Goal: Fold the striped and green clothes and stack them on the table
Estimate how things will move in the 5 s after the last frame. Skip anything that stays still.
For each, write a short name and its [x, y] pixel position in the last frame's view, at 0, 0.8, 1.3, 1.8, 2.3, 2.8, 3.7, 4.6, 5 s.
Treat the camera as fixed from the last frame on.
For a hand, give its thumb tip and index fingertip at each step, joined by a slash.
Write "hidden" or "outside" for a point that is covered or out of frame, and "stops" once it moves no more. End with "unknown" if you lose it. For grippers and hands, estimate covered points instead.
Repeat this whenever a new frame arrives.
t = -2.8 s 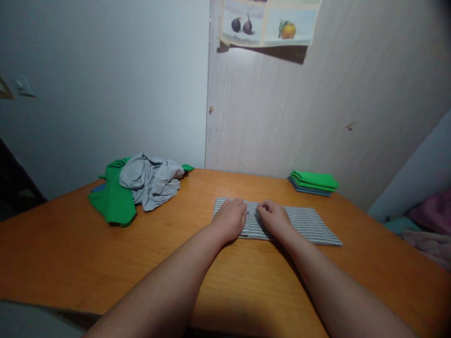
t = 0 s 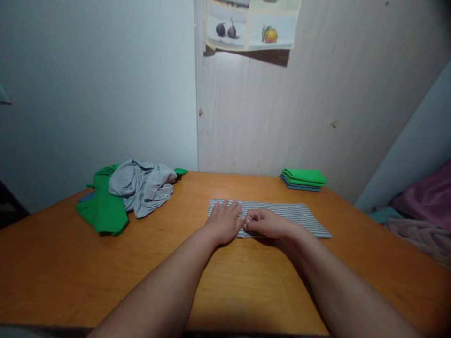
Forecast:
grey and white striped garment: [266, 219] [259, 218] [259, 218] [259, 218] [260, 218] [261, 217] [246, 219] stops
right hand: [246, 226]/[251, 227] [251, 212]/[255, 203] [274, 212]/[280, 204] [295, 212]/[298, 209] [305, 217]/[312, 216] [303, 206]/[305, 209] [261, 210]/[263, 210] [252, 207]/[249, 203] [246, 212]/[247, 203]

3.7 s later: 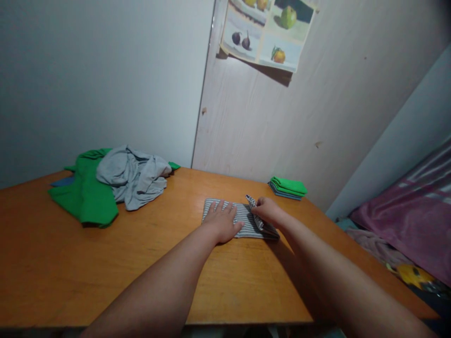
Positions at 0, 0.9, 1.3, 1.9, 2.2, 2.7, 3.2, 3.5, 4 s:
right hand: [253, 213]/[255, 213] [245, 210]/[242, 205] [239, 214]/[239, 205] [238, 214]/[239, 205] [240, 215]/[240, 205] [258, 203]/[255, 202] unknown

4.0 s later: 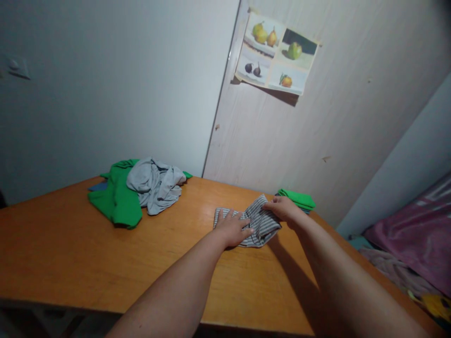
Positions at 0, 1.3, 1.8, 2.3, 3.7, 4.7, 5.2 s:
grey and white striped garment: [251, 225] [231, 227] [234, 225] [252, 231] [249, 230] [252, 231] [253, 230]
left hand: [255, 231]/[251, 223] [230, 203]/[222, 197] [225, 210]/[223, 208] [235, 222]/[231, 230] [236, 223]/[239, 222] [229, 227]/[229, 223] [238, 225]/[232, 226]
right hand: [263, 208]/[268, 209] [233, 209]/[234, 214] [252, 244]/[246, 225] [272, 220]/[269, 217] unknown

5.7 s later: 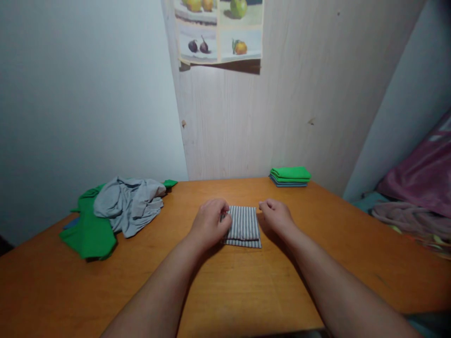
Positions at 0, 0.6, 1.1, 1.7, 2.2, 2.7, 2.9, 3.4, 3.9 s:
grey and white striped garment: [238, 226] [240, 224] [236, 223] [235, 224] [236, 225] [236, 224] [234, 225] [233, 226] [242, 265]
left hand: [230, 221]/[230, 217] [238, 215]/[244, 215] [243, 231]/[250, 218] [242, 239]/[255, 231] [242, 249]/[252, 225] [242, 240]/[252, 229] [246, 238]/[252, 228] [245, 235]/[245, 232] [236, 246]/[239, 230]
right hand: [261, 204]/[263, 214] [259, 212]/[257, 208] [253, 211]/[252, 214] [255, 214]/[251, 215] [262, 209]/[261, 211] [263, 227]/[266, 229] [261, 246]/[264, 246] unknown

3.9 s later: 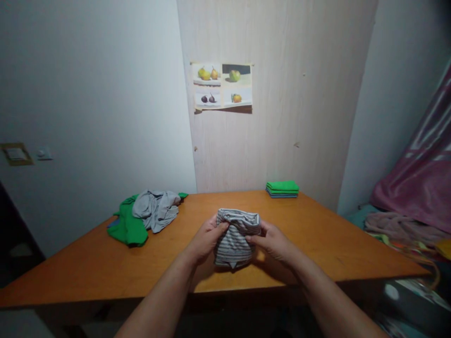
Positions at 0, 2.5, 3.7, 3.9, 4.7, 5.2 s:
grey and white striped garment: [236, 238] [241, 247] stops
left hand: [231, 224]/[234, 218] [234, 238]/[239, 228] [247, 231]/[246, 229] [247, 230]/[246, 230] [251, 226]/[247, 226] [250, 226]/[246, 226]
right hand: [248, 238]/[242, 224] [258, 234]/[257, 236] [255, 228]/[256, 230] [253, 225]/[253, 223] [256, 238]/[248, 222] [257, 225]/[260, 226]

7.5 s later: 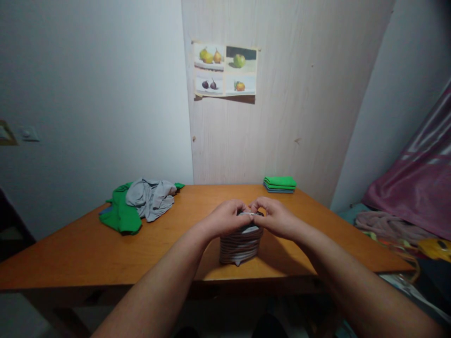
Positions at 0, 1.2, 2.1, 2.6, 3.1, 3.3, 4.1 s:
left hand: [251, 218]/[247, 222] [247, 219]/[247, 219] [228, 226]/[221, 214] [227, 227]/[221, 222] [228, 225]/[221, 220] [228, 226]/[221, 220] [227, 225]/[227, 213]
right hand: [254, 218]/[254, 216] [251, 225]/[250, 223] [249, 222]/[251, 223] [251, 223]/[250, 213] [253, 213]/[253, 216] [253, 219]/[251, 219] [253, 228]/[245, 213]

